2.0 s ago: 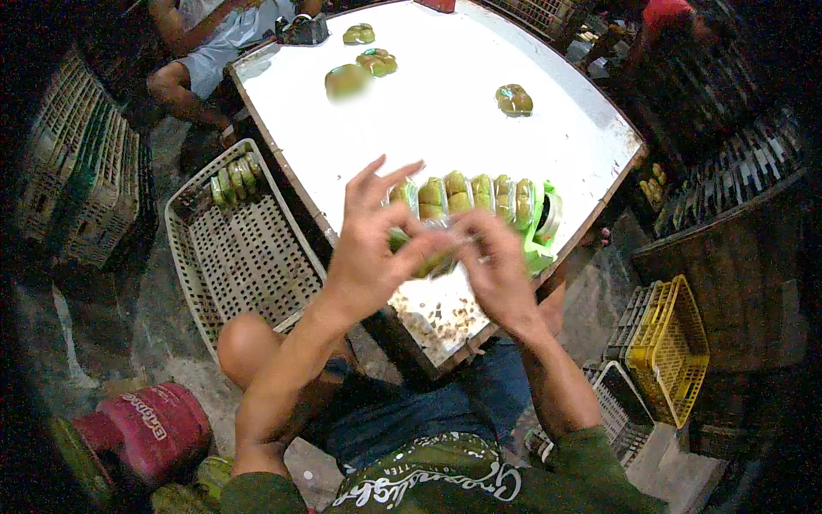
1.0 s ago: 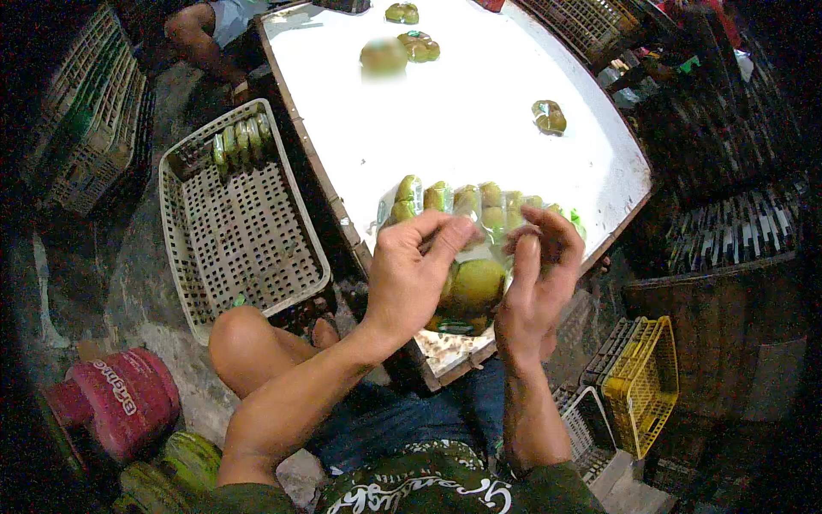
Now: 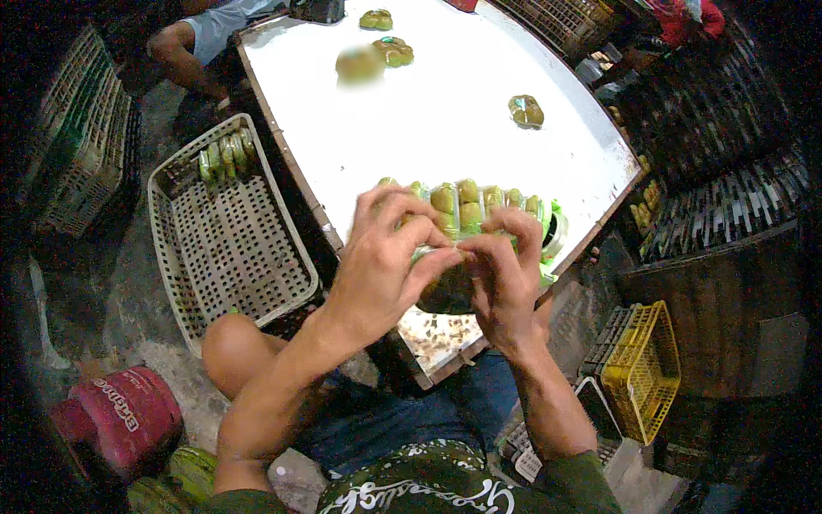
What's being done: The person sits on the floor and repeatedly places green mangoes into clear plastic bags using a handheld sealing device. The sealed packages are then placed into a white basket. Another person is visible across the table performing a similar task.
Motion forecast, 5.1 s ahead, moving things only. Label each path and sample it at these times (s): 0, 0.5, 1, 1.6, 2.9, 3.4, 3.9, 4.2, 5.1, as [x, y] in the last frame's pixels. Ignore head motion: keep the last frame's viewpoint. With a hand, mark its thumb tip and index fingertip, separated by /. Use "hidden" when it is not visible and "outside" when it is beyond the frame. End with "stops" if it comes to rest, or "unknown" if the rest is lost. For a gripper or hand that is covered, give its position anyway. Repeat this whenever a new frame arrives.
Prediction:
clear bag of green produce: [447, 280] [435, 265] [432, 271] [430, 293] [430, 302] [422, 278] [328, 191] [357, 197] [357, 197]
clear bag of green produce: [525, 111] [525, 111] [525, 111] [525, 111] [525, 111] [525, 111] [525, 111] [523, 108] [411, 251]
left hand: [449, 247]/[431, 226] [421, 225]/[402, 230] [421, 232]/[404, 237] [442, 255]/[423, 247] [437, 263]/[421, 259] [425, 245]/[406, 249] [365, 203]/[345, 186] [334, 183]/[320, 174] [366, 180]/[380, 192]
right hand: [465, 256]/[470, 242] [550, 273]/[553, 274] [517, 281]/[506, 289] [543, 258]/[564, 224] [553, 266]/[546, 277] [443, 264]/[448, 253] [457, 153]/[460, 148] [501, 122]/[508, 129] [439, 235]/[452, 204]

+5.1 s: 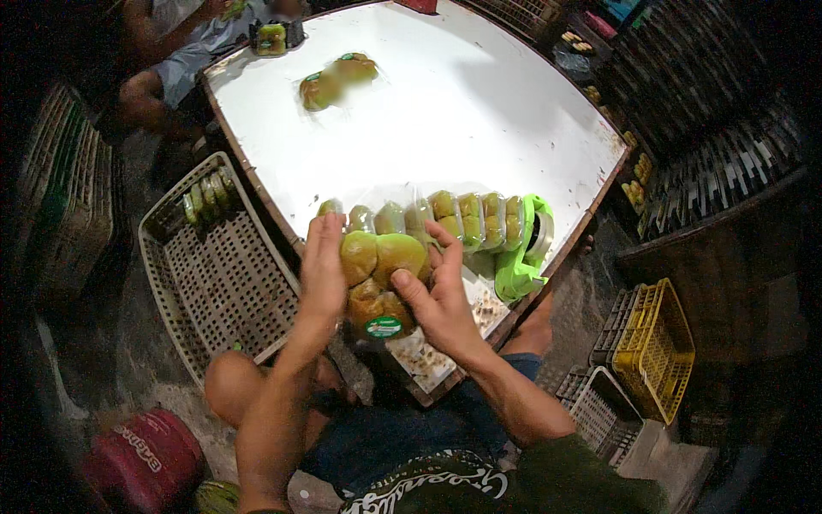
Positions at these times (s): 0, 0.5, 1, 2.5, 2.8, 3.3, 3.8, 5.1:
clear bag of green produce: [381, 283] [413, 287] [379, 355] [422, 317] [411, 335] [413, 325] [408, 324] [519, 357]
left hand: [329, 218]/[347, 225] [394, 277]/[369, 285] [335, 249]/[342, 260] [423, 305]/[406, 300] [415, 288]/[390, 289] [394, 281]/[373, 289] [406, 283]/[390, 286] [501, 300]/[481, 304]
right hand: [408, 263]/[420, 226] [469, 263]/[476, 261] [472, 264]/[465, 259] [454, 298]/[465, 308] [528, 283]/[540, 274] [538, 283]/[533, 291] [511, 319]/[499, 326] [496, 335]/[483, 334]

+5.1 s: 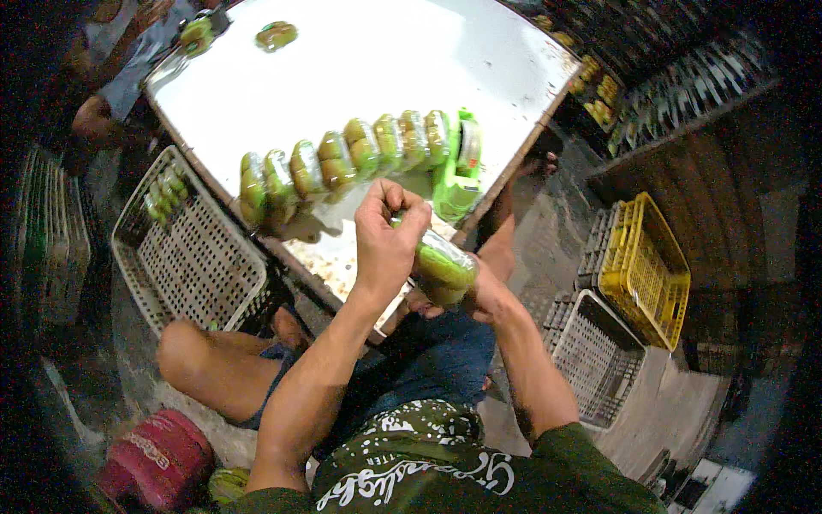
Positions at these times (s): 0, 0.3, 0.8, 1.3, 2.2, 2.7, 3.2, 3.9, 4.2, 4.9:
clear bag of green produce: [253, 188] [253, 188] [257, 185] [135, 227] [171, 222] stops
clear bag of green produce: [437, 263] [254, 233] [256, 184] [139, 238] [169, 221] [164, 230] stops
clear bag of green produce: [279, 181] [279, 181] [281, 182] [146, 215] [179, 214] stops
clear bag of green produce: [307, 171] [307, 171] [299, 168] [150, 195] [186, 205] stops
clear bag of green produce: [337, 161] [337, 161] [322, 155] [161, 176] [192, 193] stops
clear bag of green produce: hidden hidden hidden hidden [335, 56] [377, 143] [325, 197] [267, 247] [280, 226] [286, 250]
left hand: [416, 207]/[392, 214] [228, 231]/[239, 209] [265, 184]/[221, 186] [135, 225]/[132, 230] [155, 187]/[156, 193] [350, 121]/[349, 129] [307, 168]/[311, 173] [240, 164]/[239, 164] [273, 179]/[277, 176] [280, 198]/[224, 154]
right hand: [435, 254]/[423, 257] [322, 240]/[317, 202] [307, 177]/[340, 148] [157, 200]/[167, 151] [315, 89]/[328, 78] [384, 185]/[426, 150] [359, 166]/[365, 169] [306, 151]/[304, 155] [302, 164]/[330, 123] [311, 197]/[299, 173]

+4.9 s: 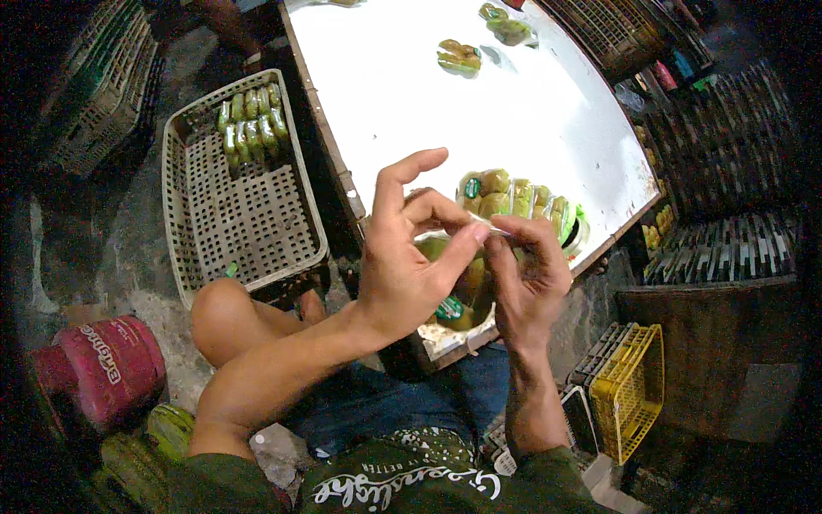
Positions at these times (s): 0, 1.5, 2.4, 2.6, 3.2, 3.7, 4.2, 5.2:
clear bag of green produce: [456, 280] [468, 248] [541, 346] [529, 357] [522, 262] [483, 183] [475, 183] [475, 183]
clear bag of green produce: hidden [545, 104] [545, 104] [545, 104] [545, 104] [545, 104] [466, 123] [525, 226]
left hand: [480, 232]/[444, 151] [456, 211]/[446, 210] [527, 312]/[519, 303] [519, 320]/[511, 311] [516, 222]/[509, 215] [476, 203]/[466, 177] [443, 162]/[426, 103] [497, 203]/[499, 195]
right hand: [490, 240]/[500, 217] [540, 264]/[528, 262] [553, 339]/[548, 339] [544, 285]/[540, 289] [515, 287]/[519, 259] [560, 138]/[556, 138] [479, 123]/[474, 118] [582, 218]/[572, 221]

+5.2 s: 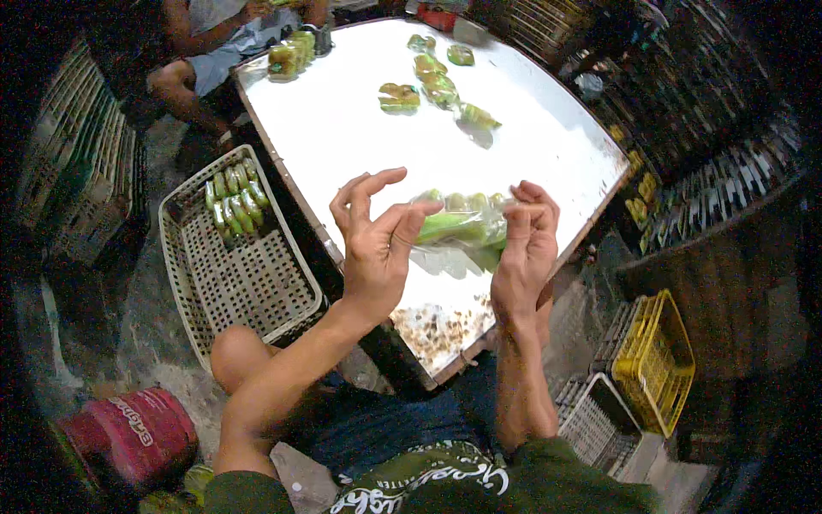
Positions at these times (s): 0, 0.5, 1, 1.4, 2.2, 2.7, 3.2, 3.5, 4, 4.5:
clear bag of green produce: [459, 229] [422, 248] [419, 261] [413, 270] [419, 258] [428, 256] [411, 240] [401, 201] [392, 199] [392, 199]
clear bag of green produce: [478, 118] [478, 118] [478, 118] [478, 118] [478, 118] [478, 118] [478, 118] [467, 126] [391, 165] [435, 239]
left hand: [423, 215]/[430, 209] [416, 220]/[394, 189] [430, 223]/[425, 212] [430, 228]/[391, 173] [409, 226]/[389, 236] [416, 225]/[398, 228] [400, 192]/[391, 192] [412, 221]/[392, 204] [399, 189]/[381, 159] [392, 193]/[411, 198]
right hand: [514, 207]/[507, 212] [498, 202]/[483, 203] [439, 250]/[438, 232] [452, 248]/[451, 234] [537, 262]/[548, 263] [513, 281]/[509, 290] [426, 240]/[425, 231] [477, 144]/[479, 150] [444, 165]/[475, 127] [426, 274]/[451, 214]

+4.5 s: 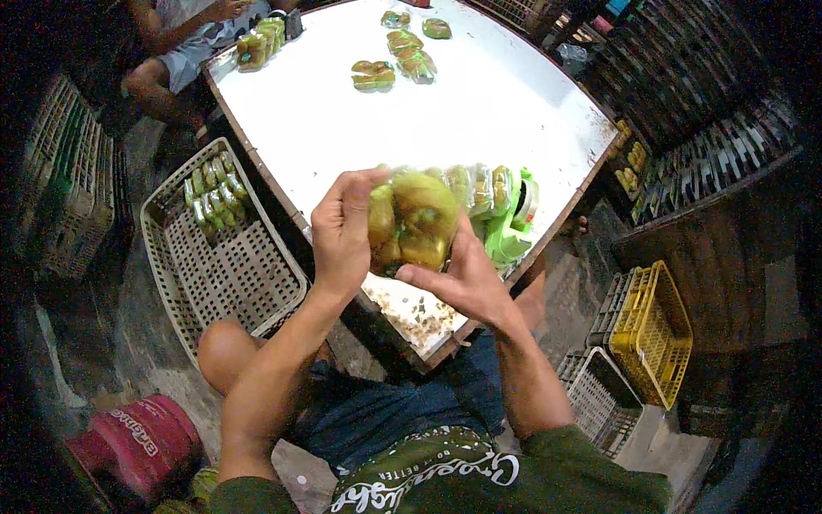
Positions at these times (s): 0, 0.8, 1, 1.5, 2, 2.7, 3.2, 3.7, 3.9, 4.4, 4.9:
clear bag of green produce: [411, 222] [380, 213] [401, 218] [398, 205] [387, 246] [389, 257] [405, 254] [390, 276] [402, 299] [412, 267] [403, 252]
left hand: [361, 176]/[386, 180] [307, 159]/[346, 169] [384, 194]/[378, 176] [350, 197]/[366, 188] [338, 177]/[360, 195] [393, 212]/[388, 215] [384, 207]/[386, 214] [395, 212]/[392, 208] [402, 219]/[383, 186] [404, 231]/[394, 224] [392, 225]/[377, 223]
right hand: [406, 260]/[431, 194] [405, 267]/[423, 213] [455, 202]/[452, 189] [464, 191]/[458, 197] [456, 178]/[453, 179] [400, 237]/[401, 207] [428, 204]/[451, 180] [405, 240]/[412, 211] [412, 238]/[421, 211] [425, 238]/[431, 232] [533, 236]/[544, 233]

